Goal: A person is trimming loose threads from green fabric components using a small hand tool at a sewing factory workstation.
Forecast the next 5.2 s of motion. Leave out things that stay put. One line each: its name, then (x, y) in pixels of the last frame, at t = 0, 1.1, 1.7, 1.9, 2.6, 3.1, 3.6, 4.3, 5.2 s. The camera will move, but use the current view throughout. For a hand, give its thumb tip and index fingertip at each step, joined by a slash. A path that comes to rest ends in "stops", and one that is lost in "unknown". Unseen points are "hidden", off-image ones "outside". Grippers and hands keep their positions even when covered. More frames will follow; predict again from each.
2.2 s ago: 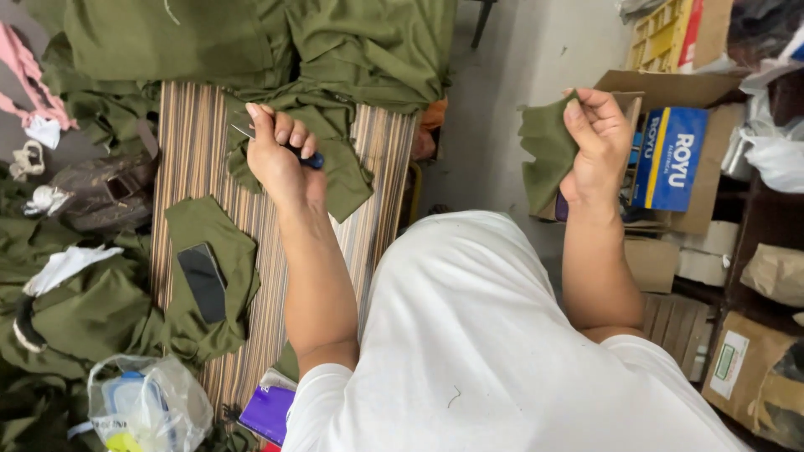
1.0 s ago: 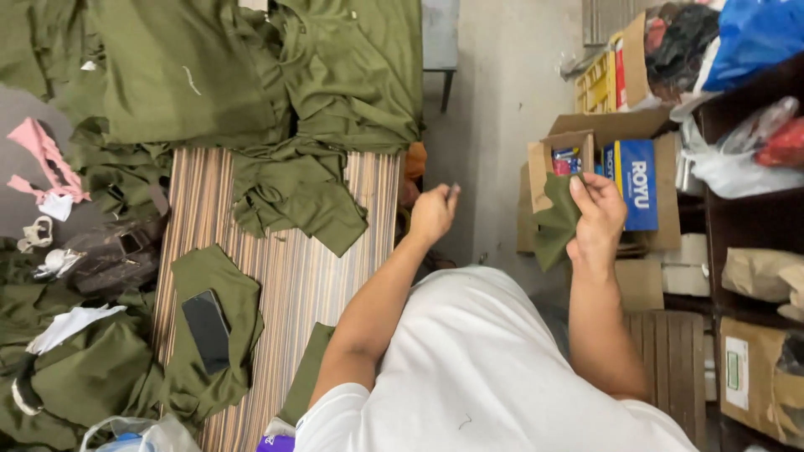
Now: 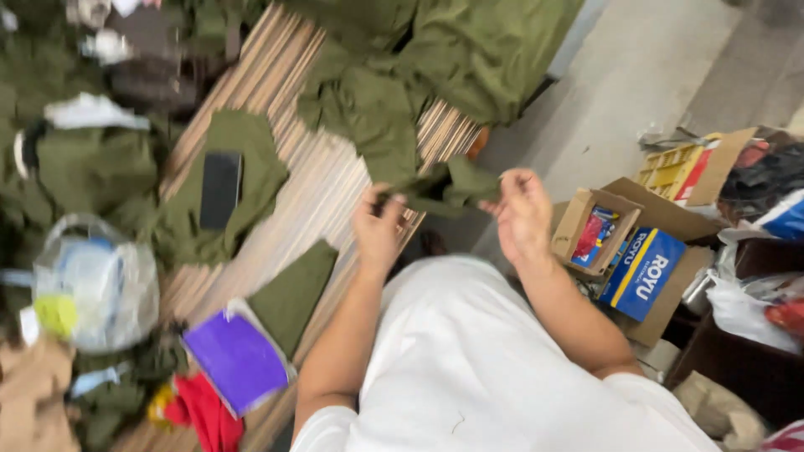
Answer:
small blue-handled thread snips: (379, 203) (335, 308) (298, 337) (275, 339) (271, 365) (268, 381) (243, 395) hidden hidden
olive green fabric piece: (446, 188) (377, 241) (359, 293) (345, 294) (315, 286) (280, 306) (302, 304) (306, 280) (307, 268)
purple spiral notebook: (239, 358) (239, 358) (239, 358) (239, 358) (218, 372) (215, 374) (215, 374) (222, 361) (235, 361)
left hand: (402, 197)/(395, 189) (348, 293)/(340, 289) (314, 316)/(312, 314) (286, 319)/(291, 319) (276, 344)/(261, 349) (282, 365)/(247, 343) (253, 376)/(253, 388) (298, 366)/(242, 366) (291, 371)/(258, 378)
right hand: (508, 175)/(506, 178) (415, 219)/(394, 197) (352, 312)/(350, 292) (340, 325)/(326, 304) (273, 307)/(273, 305) (212, 354)/(217, 341) (271, 272)/(275, 265) (293, 327)/(281, 320) (297, 331)/(280, 322)

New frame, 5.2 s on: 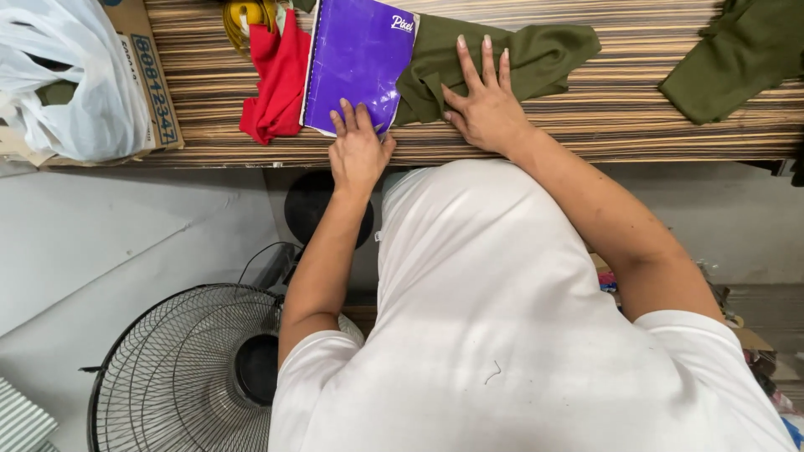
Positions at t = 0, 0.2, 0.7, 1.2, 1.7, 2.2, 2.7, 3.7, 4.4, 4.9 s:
small blue-handled thread snips: hidden (353, 121) (429, 115) (509, 108) (594, 102) (729, 54) outside outside outside outside
olive green fabric piece: (499, 65) (502, 67) (477, 47) (499, 34) stops
olive green fabric piece: (731, 65) (731, 65) (731, 65) (731, 65) (731, 65) (729, 95) outside (767, 299) (768, 299) (773, 304)
left hand: (388, 134)/(359, 105) (359, 120)/(349, 107) (380, 131)/(364, 103) (437, 101)/(425, 108) (606, 105)/(594, 99) (745, 59)/(728, 51) outside outside outside outside
right hand: (444, 114)/(439, 86) (452, 113)/(444, 80) (398, 128)/(379, 82) (475, 88)/(488, 49) (632, 139)/(660, 120) (723, 191)/(723, 183) (774, 235)/(778, 223) (802, 308)/(795, 310) (803, 304)/(802, 303) outside

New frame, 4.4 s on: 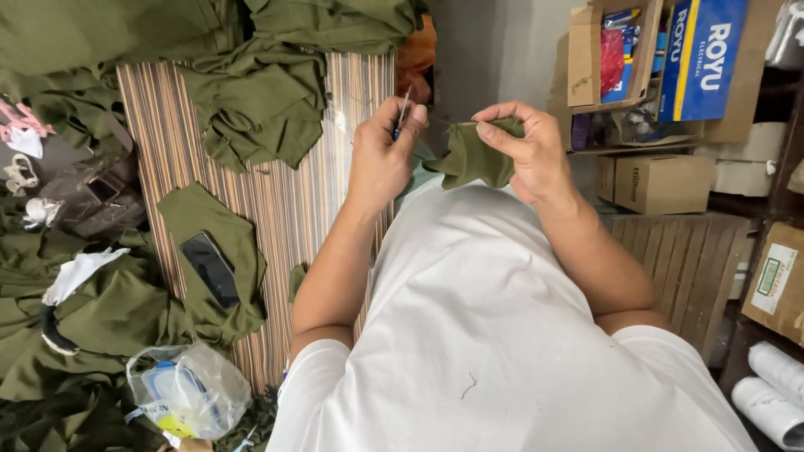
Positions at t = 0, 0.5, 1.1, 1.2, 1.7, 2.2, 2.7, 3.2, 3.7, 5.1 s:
small blue-handled thread snips: (402, 116) (404, 96) (397, 78) (399, 98) (448, 123) (423, 106) (479, 137) (480, 136) (480, 135) (471, 121)
olive green fabric piece: (475, 153) (476, 157) (481, 154) (487, 149) (483, 157) (477, 143) (484, 131) stops
left hand: (419, 111)/(425, 122) (427, 88)/(434, 107) (419, 66)/(402, 59) (417, 80)/(419, 69) (460, 119)/(467, 117) (449, 117)/(436, 99) (489, 145)/(486, 109) (490, 143)/(482, 107) (490, 142)/(481, 107) (473, 131)/(468, 95)
right hand: (477, 126)/(483, 114) (461, 135)/(466, 125) (470, 123)/(464, 101) (479, 120)/(473, 92) (466, 152)/(467, 96) (496, 112)/(478, 114) (515, 99)/(483, 98) (520, 98)/(485, 94) (515, 102)/(485, 95) (502, 93)/(476, 90)

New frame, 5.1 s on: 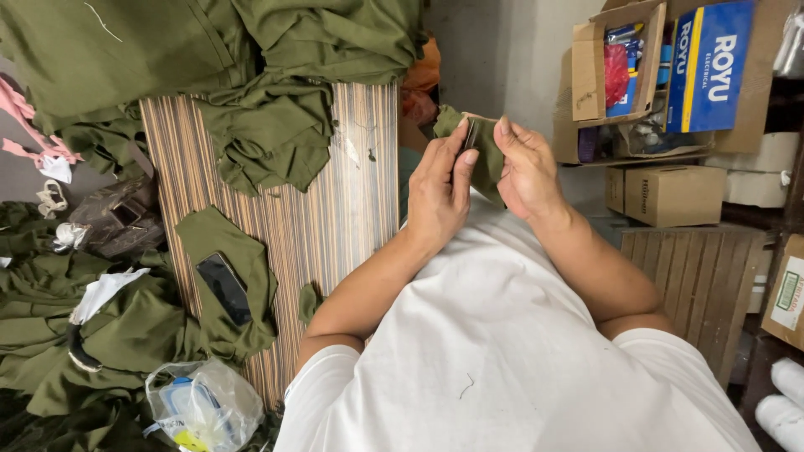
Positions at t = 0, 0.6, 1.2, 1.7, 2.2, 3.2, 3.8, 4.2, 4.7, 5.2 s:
small blue-handled thread snips: (467, 146) (463, 137) (460, 136) (456, 139) (448, 147) (412, 116) (424, 103) (445, 113) (441, 112) (438, 111)
olive green fabric piece: (481, 148) (477, 140) (478, 140) (484, 138) (481, 158) (505, 140) (488, 152) (487, 137) (497, 157) (497, 119)
left hand: (470, 155)/(464, 121) (472, 148)/(465, 113) (473, 144)/(461, 112) (465, 145)/(456, 113) (466, 151)/(453, 118) (438, 111)/(432, 90) (455, 92)/(457, 100) (459, 106)/(466, 119) (501, 126)/(484, 91) (473, 105)/(471, 111)
right hand: (498, 117)/(473, 115) (502, 104)/(476, 103) (482, 122)/(469, 120) (482, 132)/(470, 129) (477, 144)/(468, 136) (525, 77)/(482, 69) (498, 109)/(471, 95) (473, 137)/(476, 128) (507, 104)/(493, 111) (530, 94)/(510, 98)

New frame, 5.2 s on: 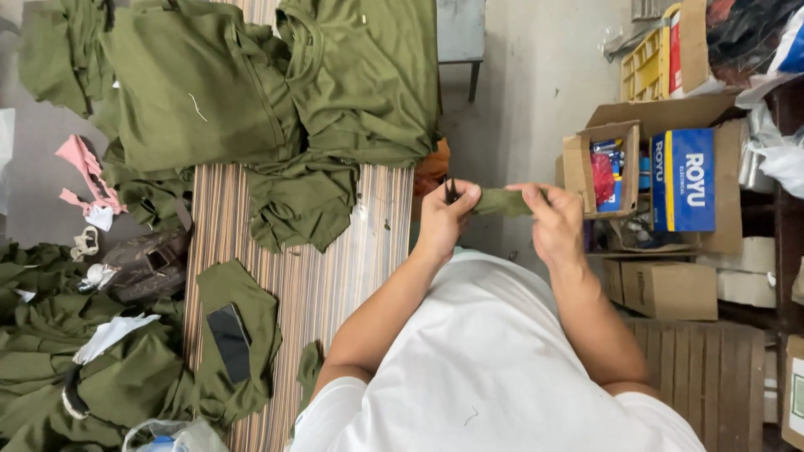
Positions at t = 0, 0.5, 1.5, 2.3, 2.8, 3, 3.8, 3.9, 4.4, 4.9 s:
small blue-handled thread snips: (451, 192) (496, 220) (498, 217) (484, 215) (483, 215) (487, 218) (370, 216) (353, 204) (465, 207) (464, 211)
olive green fabric piece: (500, 202) (502, 213) (506, 216) (493, 222) (504, 237) (510, 231) (500, 241) (509, 242) (501, 236) (492, 239)
left hand: (480, 190)/(479, 194) (493, 231)/(494, 191) (502, 229)/(493, 196) (497, 225)/(482, 199) (495, 224)/(483, 193) (502, 227)/(492, 199) (358, 203)/(356, 182) (334, 181)/(338, 165) (487, 207)/(489, 205) (477, 202)/(481, 210)
right hand: (526, 184)/(511, 187) (523, 183)/(496, 192) (531, 186)/(495, 195) (516, 208)/(501, 226) (493, 216)/(494, 219) (494, 214)/(493, 218) (506, 213)/(497, 211) (512, 213)/(502, 211) (505, 214)/(498, 211) (485, 230)/(489, 220)

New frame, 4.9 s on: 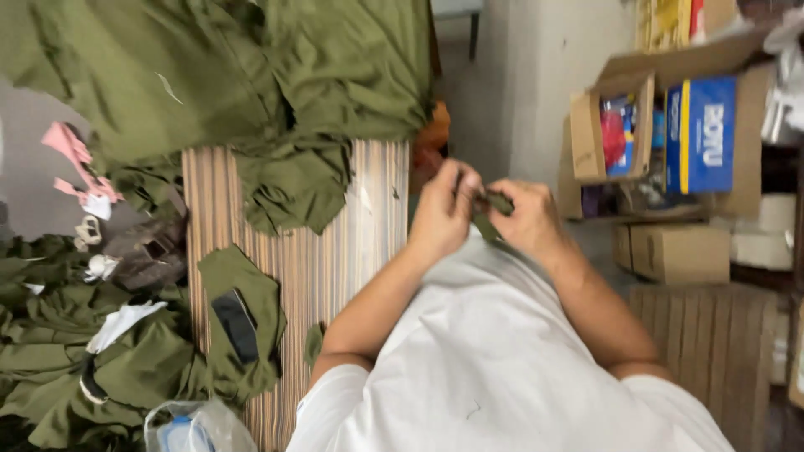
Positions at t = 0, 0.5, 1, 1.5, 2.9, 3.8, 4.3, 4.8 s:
small blue-handled thread snips: (459, 186) (483, 189) (459, 183) (369, 91) (377, 185) (354, 381) (348, 422) (319, 423)
olive green fabric piece: (490, 213) (495, 211) (497, 218) (546, 194) (492, 169) (360, 291) (360, 339) (333, 360)
left hand: (472, 176)/(477, 184) (509, 205)/(501, 178) (488, 204)/(483, 198) (392, 60)/(374, 85) (400, 182)/(397, 176) (355, 378)/(343, 365) (343, 407)/(345, 406) (316, 413)/(322, 420)
right hand: (482, 203)/(487, 193) (496, 199)/(505, 189) (495, 215)/(513, 213) (550, 162)/(554, 165) (578, 158)/(576, 165) (417, 236)/(403, 216) (393, 252)/(378, 257) unknown

